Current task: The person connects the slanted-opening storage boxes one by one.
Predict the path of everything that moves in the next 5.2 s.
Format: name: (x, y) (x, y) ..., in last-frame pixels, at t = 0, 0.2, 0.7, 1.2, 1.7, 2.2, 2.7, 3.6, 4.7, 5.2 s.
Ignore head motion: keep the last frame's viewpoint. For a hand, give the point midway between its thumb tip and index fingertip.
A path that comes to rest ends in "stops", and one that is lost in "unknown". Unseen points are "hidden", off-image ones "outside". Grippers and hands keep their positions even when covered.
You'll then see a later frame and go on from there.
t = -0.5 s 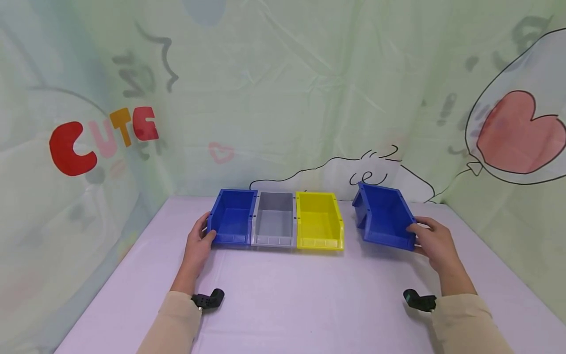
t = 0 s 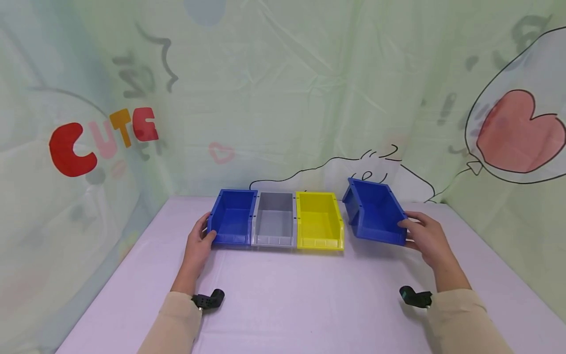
right hand: (415, 216) (412, 214) (408, 212) (408, 211) (406, 207) (407, 209) (405, 211) (386, 198) (358, 212) (356, 214)

